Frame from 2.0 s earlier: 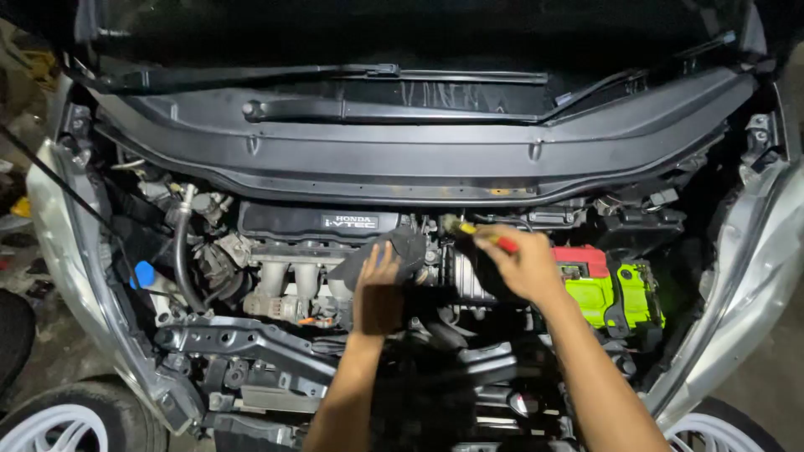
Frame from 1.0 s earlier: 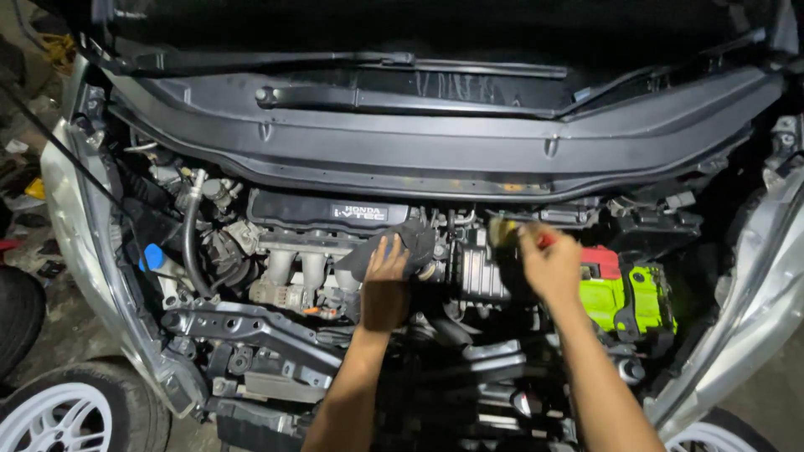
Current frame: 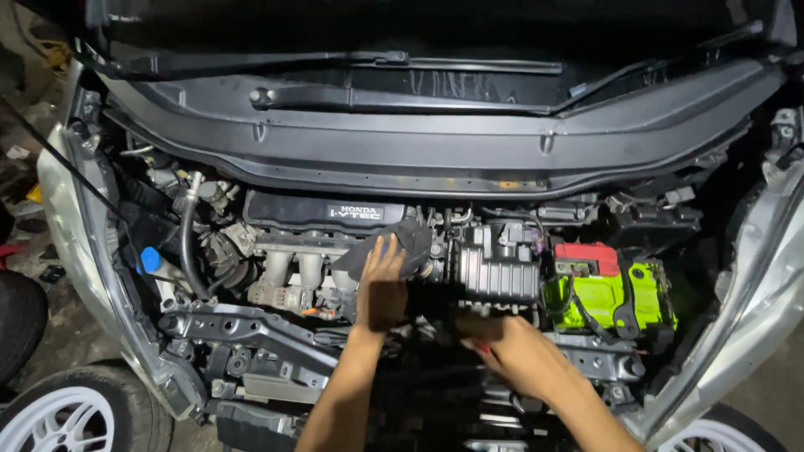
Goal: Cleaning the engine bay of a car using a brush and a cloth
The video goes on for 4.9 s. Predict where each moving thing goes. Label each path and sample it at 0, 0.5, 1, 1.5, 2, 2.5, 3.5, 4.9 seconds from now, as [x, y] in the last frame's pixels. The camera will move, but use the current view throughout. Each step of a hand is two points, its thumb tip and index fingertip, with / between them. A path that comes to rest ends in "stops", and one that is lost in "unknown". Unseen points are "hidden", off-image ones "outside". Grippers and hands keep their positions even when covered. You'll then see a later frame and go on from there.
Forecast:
yellow and red paintbrush: [472, 336] [452, 273] [594, 312] [559, 286] [536, 277] [547, 322] [525, 319] [579, 247]
right hand: [478, 343]/[468, 342] [432, 323]/[445, 313] [588, 311]/[596, 311] [565, 282]/[561, 309] [544, 276]/[546, 273] [562, 322]/[556, 315] [526, 326]/[524, 317] [577, 256]/[573, 249]

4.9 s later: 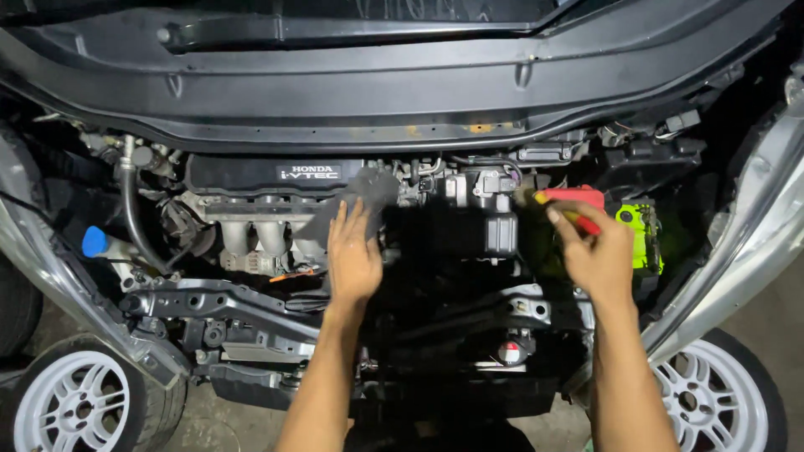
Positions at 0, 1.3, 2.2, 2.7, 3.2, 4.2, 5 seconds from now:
yellow and red paintbrush: [557, 208] [592, 342] [554, 364] [571, 387] [576, 382] [601, 375] [607, 377]
dark grey cloth: [356, 208] [437, 194] [450, 195] [472, 247] [462, 240] [510, 215] [517, 233]
left hand: [370, 245]/[370, 209] [452, 209]/[434, 198] [478, 218]/[472, 212] [480, 276]/[513, 260] [444, 263]/[458, 241] [503, 249]/[503, 217] [494, 260]/[511, 231]
right hand: [553, 219]/[549, 211] [610, 349]/[613, 346] [568, 369]/[570, 366] [590, 393]/[591, 390] [594, 391]/[597, 389] [621, 384]/[621, 380] [628, 387]/[628, 381]

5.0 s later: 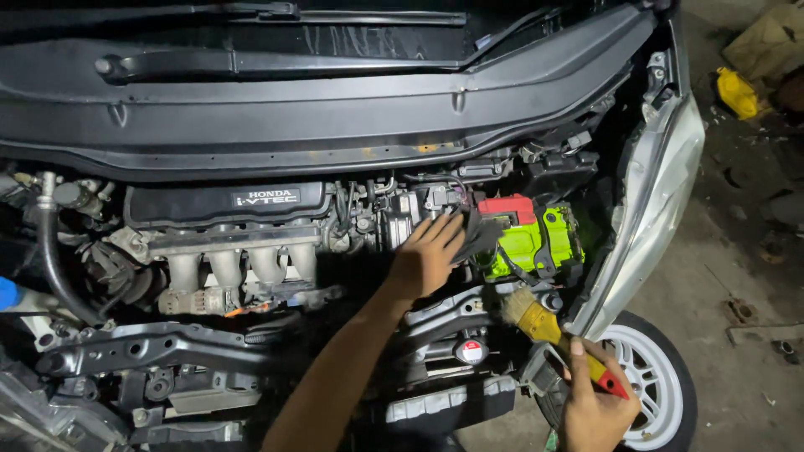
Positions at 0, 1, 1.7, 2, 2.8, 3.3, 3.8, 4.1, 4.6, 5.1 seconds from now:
yellow and red paintbrush: [562, 340] [541, 267] [595, 260] [609, 264] [632, 244] [636, 239] [700, 253] [715, 252] [721, 257] [709, 256]
dark grey cloth: [470, 235] [441, 247] [454, 245] [475, 226] [551, 213] [555, 210] [551, 219] [559, 221] [568, 220] [566, 189]
left hand: [452, 262]/[465, 233] [430, 278]/[429, 247] [452, 278]/[448, 246] [477, 263]/[468, 232] [548, 234]/[540, 218] [555, 231]/[543, 207] [573, 239]/[570, 225] [571, 239]/[569, 228] [579, 237]/[578, 221] [574, 206]/[571, 192]
right hand: [579, 344]/[578, 340] [549, 290]/[543, 276] [597, 272]/[582, 258] [614, 273]/[587, 264] [625, 256]/[619, 249] [624, 246]/[620, 239] [713, 247]/[700, 250] [729, 249]/[718, 248] [737, 252]/[724, 253] [728, 251]/[716, 252]

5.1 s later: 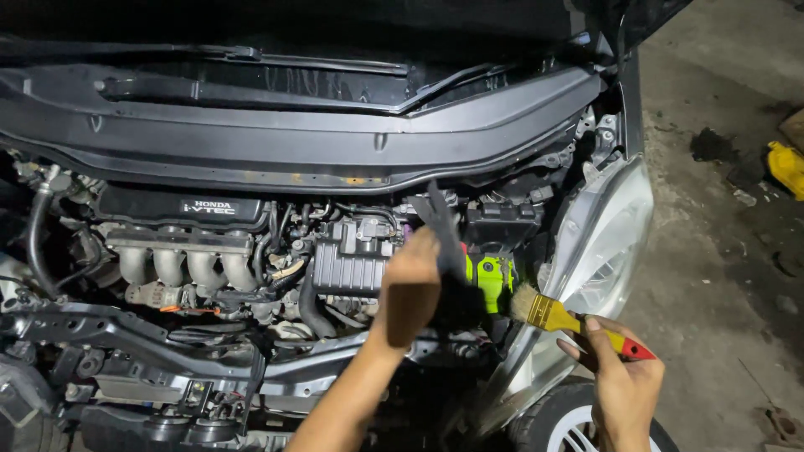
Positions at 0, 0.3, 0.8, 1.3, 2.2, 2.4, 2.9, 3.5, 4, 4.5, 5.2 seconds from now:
yellow and red paintbrush: [575, 324] [572, 327] [553, 336] [486, 352] [402, 335] [383, 335] [384, 392] [390, 396] [418, 394] [551, 294] [507, 203]
dark grey cloth: [443, 234] [450, 280] [445, 276] [361, 276] [342, 336] [351, 334] [359, 328] [354, 330] [393, 317] [418, 293] [436, 286]
left hand: [450, 251]/[449, 237] [454, 327]/[457, 304] [456, 305]/[451, 280] [329, 286]/[339, 286] [333, 369]/[336, 344] [339, 368]/[347, 342] [343, 350]/[347, 332] [337, 356]/[343, 337] [379, 337]/[384, 324] [413, 305]/[416, 292] [442, 321]/[442, 314]
right hand: [592, 321]/[586, 322] [582, 325]/[578, 325] [563, 331]/[560, 334] [484, 362]/[480, 352] [391, 346]/[391, 339] [385, 332]/[385, 322] [375, 402]/[374, 393] [385, 406]/[386, 390] [414, 399]/[412, 393] [559, 293]/[561, 291] [513, 199]/[509, 199]

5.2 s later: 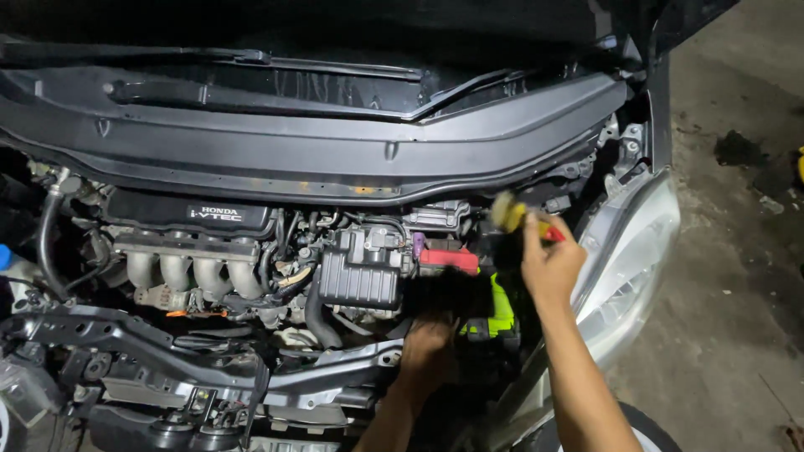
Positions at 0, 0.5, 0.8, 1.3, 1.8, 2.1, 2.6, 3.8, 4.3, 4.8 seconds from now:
yellow and red paintbrush: [525, 221] [515, 218] [506, 224] [504, 226] [525, 241] [548, 251] [538, 252] [511, 242] [568, 240] [540, 251]
right hand: [532, 217]/[527, 216] [516, 213]/[515, 223] [504, 226]/[502, 227] [503, 229]/[500, 226] [529, 232]/[536, 257] [560, 238]/[560, 260] [550, 242]/[546, 255] [514, 239]/[511, 243] [569, 234]/[565, 240] [538, 250]/[537, 253]

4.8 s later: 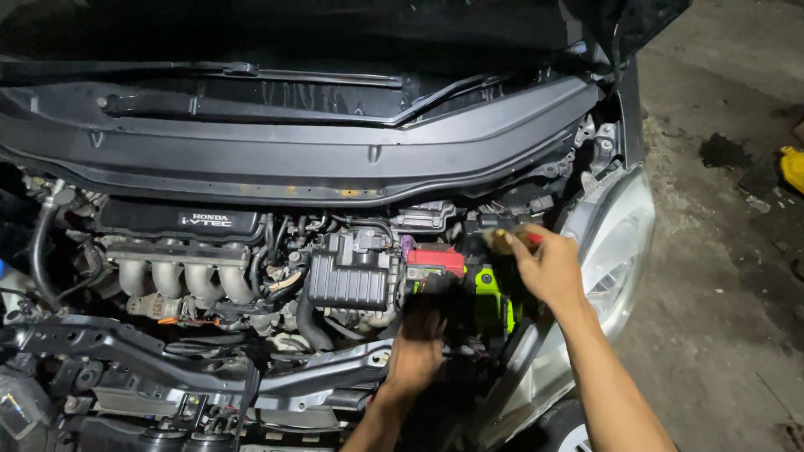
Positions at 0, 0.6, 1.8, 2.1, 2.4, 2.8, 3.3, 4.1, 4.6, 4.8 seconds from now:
yellow and red paintbrush: [511, 240] [487, 232] [483, 255] [499, 255] [499, 256] [519, 237] [490, 250] [549, 214] [557, 222] [559, 221]
dark grey cloth: [433, 301] [433, 300] [428, 303] [430, 301] [430, 301] [433, 297] [428, 301] [468, 216] [489, 219] [500, 222]
left hand: [440, 330]/[440, 320] [437, 334]/[442, 317] [436, 332]/[436, 336] [442, 326]/[444, 322] [441, 328]/[446, 323] [446, 324]/[441, 323] [448, 333]/[434, 334] [486, 243]/[475, 210] [474, 246]/[489, 227] [506, 237]/[517, 231]
right hand: [510, 238]/[509, 242] [490, 250]/[487, 232] [484, 265]/[480, 254] [494, 263]/[488, 263] [499, 261]/[492, 253] [523, 244]/[516, 239] [485, 256]/[484, 253] [546, 224]/[548, 216] [556, 224]/[555, 220] [559, 226]/[557, 223]

